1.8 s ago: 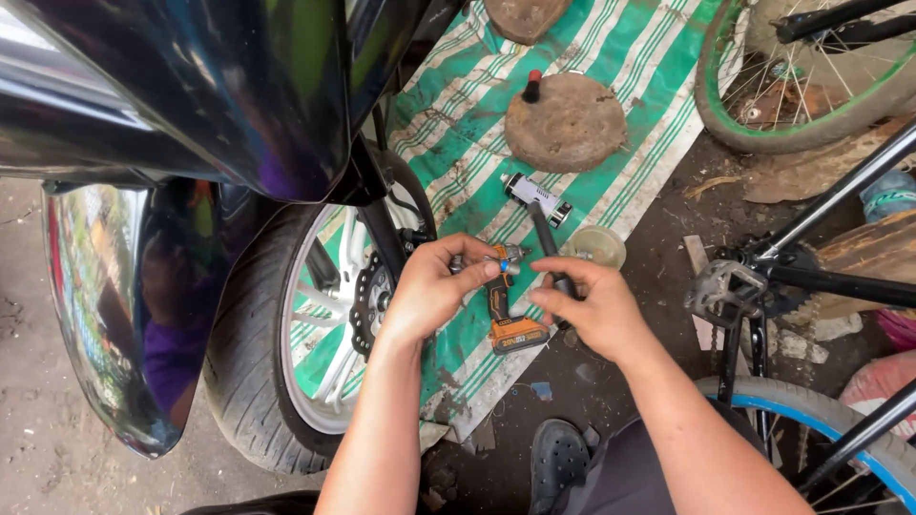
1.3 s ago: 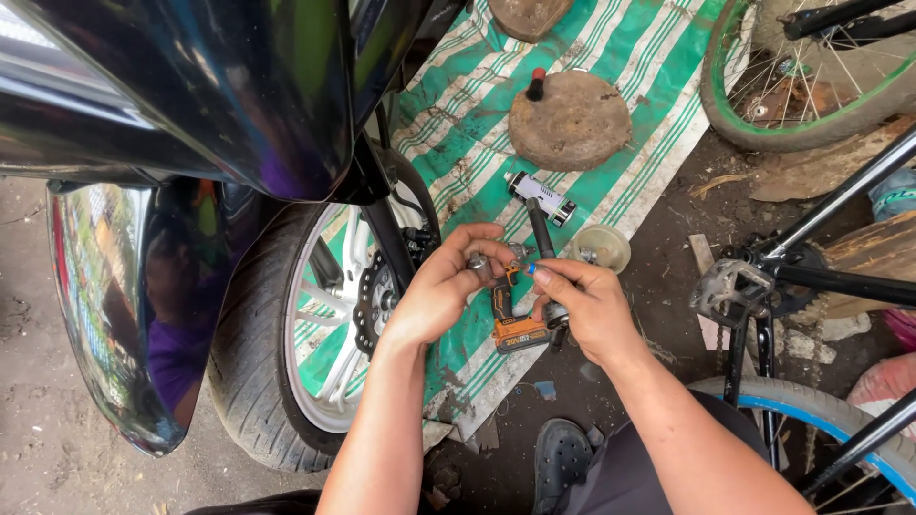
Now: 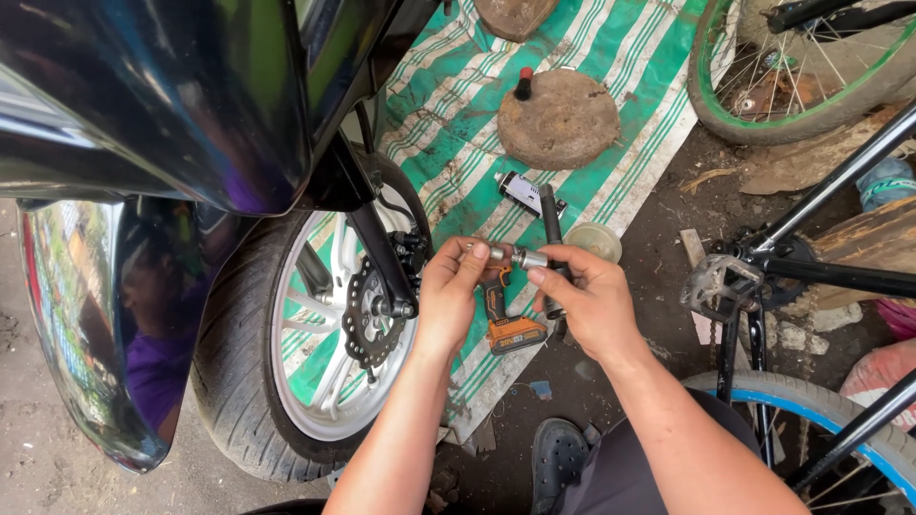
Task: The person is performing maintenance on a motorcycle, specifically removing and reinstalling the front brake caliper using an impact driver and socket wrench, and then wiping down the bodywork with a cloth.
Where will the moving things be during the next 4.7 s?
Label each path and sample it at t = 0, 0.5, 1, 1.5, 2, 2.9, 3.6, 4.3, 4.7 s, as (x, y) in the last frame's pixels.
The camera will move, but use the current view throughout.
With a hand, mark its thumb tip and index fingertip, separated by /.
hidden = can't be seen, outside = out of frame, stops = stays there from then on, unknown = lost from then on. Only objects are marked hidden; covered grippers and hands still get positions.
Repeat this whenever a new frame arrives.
ratchet wrench with extension and socket: (552, 255) (555, 258) (558, 261) (519, 326) (513, 332) (558, 326) (538, 278) (535, 268) (533, 285)
bolt with blue threads: (498, 253) (509, 257) (511, 267) (427, 273) hidden hidden (425, 259) stops
left hand: (482, 245)/(492, 250) (497, 254)/(504, 252) (515, 264)/(520, 269) (408, 244)/(416, 245) (406, 232)/(422, 244) (441, 259)/(452, 261) (432, 258)/(432, 245) (426, 258)/(432, 246) (458, 259)/(450, 244)
right hand: (535, 273)/(539, 252) (533, 277)/(536, 259) (536, 278)/(537, 264) (532, 359)/(498, 307) (528, 357)/(493, 312) (539, 298)/(518, 287) (518, 269)/(520, 257) (509, 264)/(511, 251) (526, 226)/(506, 268)

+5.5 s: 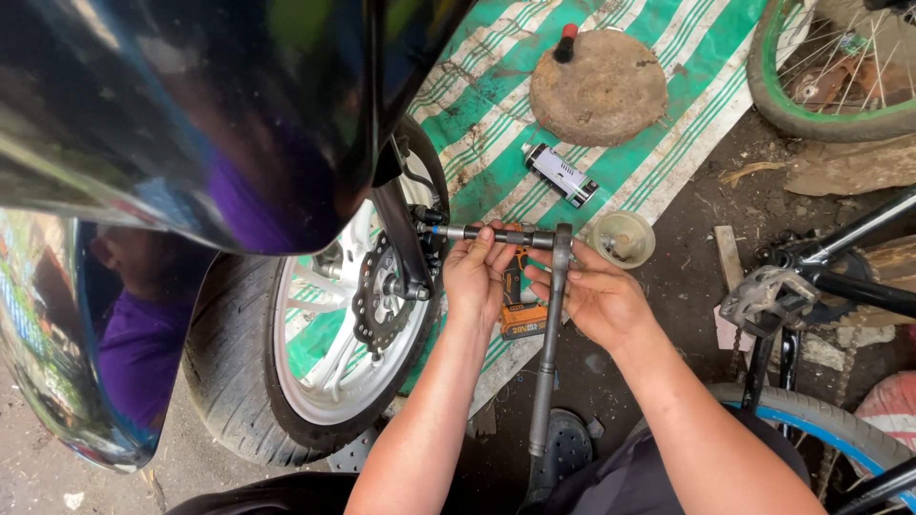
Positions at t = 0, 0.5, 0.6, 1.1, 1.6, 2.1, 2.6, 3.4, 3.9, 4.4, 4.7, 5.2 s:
ratchet wrench with extension and socket: (560, 265) (558, 262) (558, 262) (555, 268) (555, 267) (550, 282) (553, 270) (550, 272) stops
left hand: (488, 228)/(485, 225) (486, 227)/(485, 225) (485, 227)/(484, 225) (481, 231)/(481, 228) (483, 233)/(482, 232) (488, 240)/(487, 227) (496, 245)/(491, 223) (501, 237)/(497, 243) (501, 239)/(497, 241) (498, 241)/(494, 237) (497, 233)/(494, 241) (501, 238)/(499, 243)
right hand: (570, 278)/(554, 234) (566, 278)/(555, 224) (564, 281)/(558, 222) (561, 281)/(558, 224) (534, 278)/(538, 234) (540, 246)/(547, 254) (530, 264)/(541, 246) (529, 260)/(540, 251) (528, 260)/(540, 252) (528, 259)/(541, 250) (523, 262)/(541, 247) (523, 258)/(540, 240)

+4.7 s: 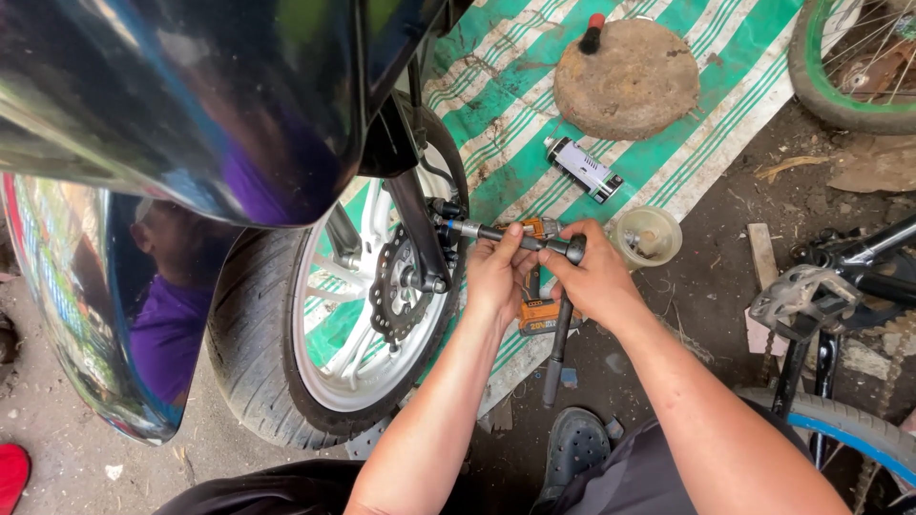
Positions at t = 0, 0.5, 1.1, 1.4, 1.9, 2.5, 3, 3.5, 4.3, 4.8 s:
right hand: (544, 254)/(563, 240) (545, 250)/(563, 233) (543, 253)/(567, 226) (542, 248)/(563, 233) (542, 246)/(562, 244) (545, 237)/(561, 243) (555, 221)/(556, 251) (544, 235)/(556, 251) (546, 230)/(560, 248) (540, 237)/(565, 241)

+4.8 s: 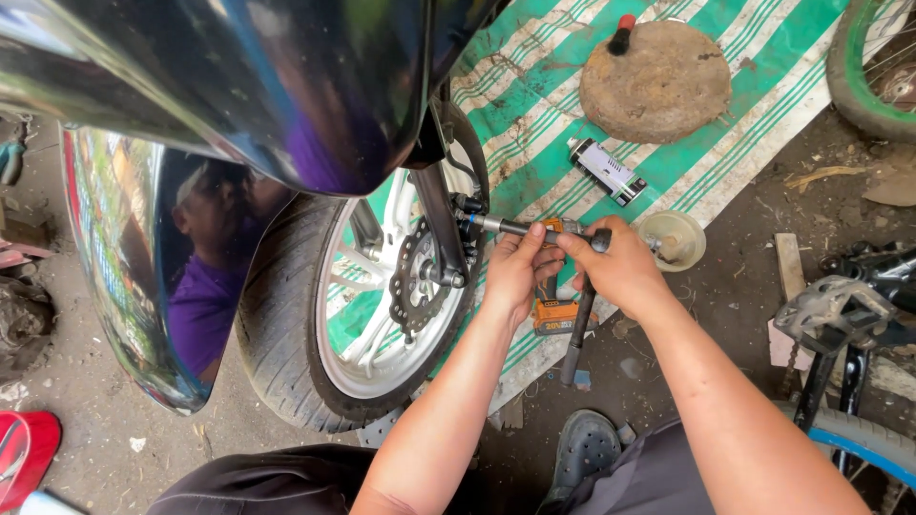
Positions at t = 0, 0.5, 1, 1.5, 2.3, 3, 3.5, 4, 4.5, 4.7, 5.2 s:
ratchet wrench with extension and socket: (594, 257) (597, 255) (596, 249) (613, 282) (598, 311) (591, 299) (590, 313) stops
bolt with blue threads: hidden hidden hidden (504, 263) (485, 262) stops
left hand: (540, 223)/(543, 234) (541, 245)/(561, 253) (476, 222)/(487, 213) (505, 262)/(512, 260) (495, 264)/(502, 266) (540, 257)/(538, 276) (553, 259)/(541, 277) (555, 268)/(543, 276) (558, 267)/(547, 276) (558, 281)/(543, 265) (558, 276)/(545, 262)
right hand: (562, 233)/(587, 239) (572, 223)/(590, 235) (567, 242)/(591, 231) (585, 275)/(602, 275) (570, 269)/(585, 289) (561, 296)/(582, 288) (563, 282)/(577, 283) (562, 279)/(581, 286) (565, 268)/(583, 283) stops

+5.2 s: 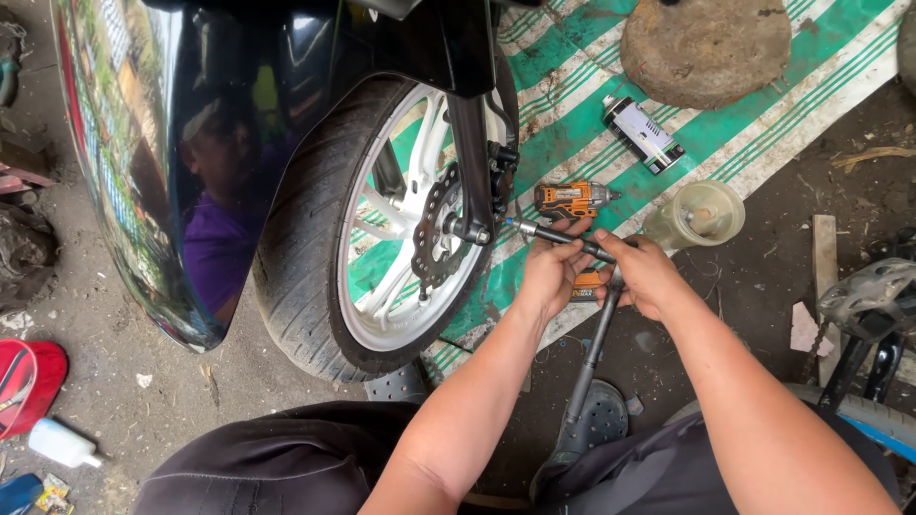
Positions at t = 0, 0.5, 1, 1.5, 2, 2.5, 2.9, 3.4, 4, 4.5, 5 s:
ratchet wrench with extension and socket: (615, 280) (614, 280) (614, 277) (615, 274) (619, 260) (617, 277) (618, 260) (610, 277) (608, 269) (597, 283) (599, 285)
left hand: (581, 238)/(568, 223) (582, 237)/(570, 223) (580, 239)/(569, 224) (586, 243)/(571, 225) (588, 229)/(570, 241) (588, 237)/(574, 226) (588, 232)/(572, 226) (599, 311)/(600, 356) (596, 311)/(599, 357) (580, 322)/(574, 364) (576, 329)/(583, 383)
right hand: (595, 226)/(609, 247) (591, 230)/(607, 248) (593, 231)/(611, 248) (601, 230)/(610, 247) (596, 233)/(611, 248) (612, 225)/(607, 248) (608, 227)/(613, 248) (605, 235)/(603, 251) (599, 230)/(598, 241) (573, 257)/(583, 249) (572, 254)/(593, 234)

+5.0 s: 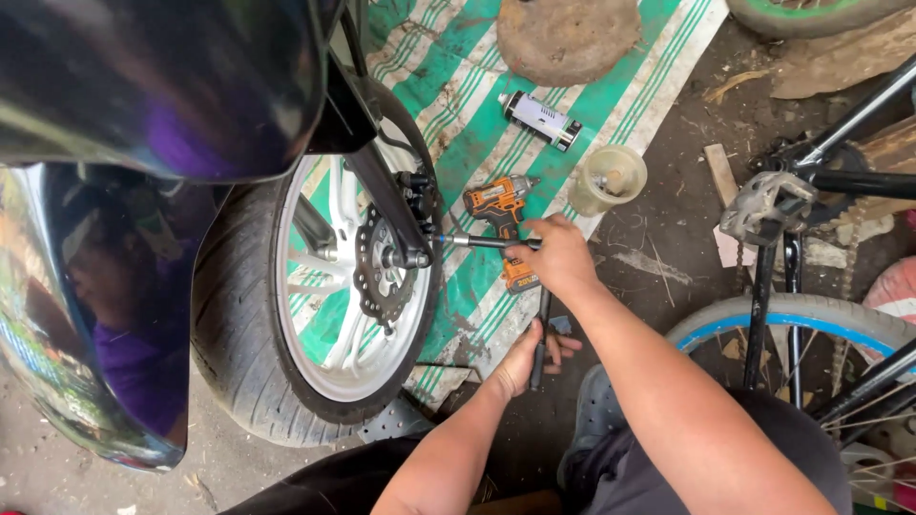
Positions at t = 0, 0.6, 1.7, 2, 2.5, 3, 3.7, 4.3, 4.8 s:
ratchet wrench with extension and socket: (545, 269) (539, 258) (537, 245) (537, 242) (536, 259) (536, 261) (543, 257) (543, 254) (545, 247)
left hand: (538, 315)/(560, 362) (532, 309)/(540, 366) (532, 314)/(540, 359) (532, 315)/(541, 365) (530, 318)/(535, 370) (529, 320)/(535, 367) (536, 314)/(544, 360) (539, 311)/(545, 362) (464, 255)/(482, 255)
right hand: (512, 249)/(526, 225) (515, 244)/(538, 232) (506, 234)/(533, 232) (507, 230)/(533, 232) (512, 246)/(528, 239) (491, 252)/(519, 249) (493, 249)/(520, 247) (490, 245)/(521, 245) (516, 241)/(524, 231)

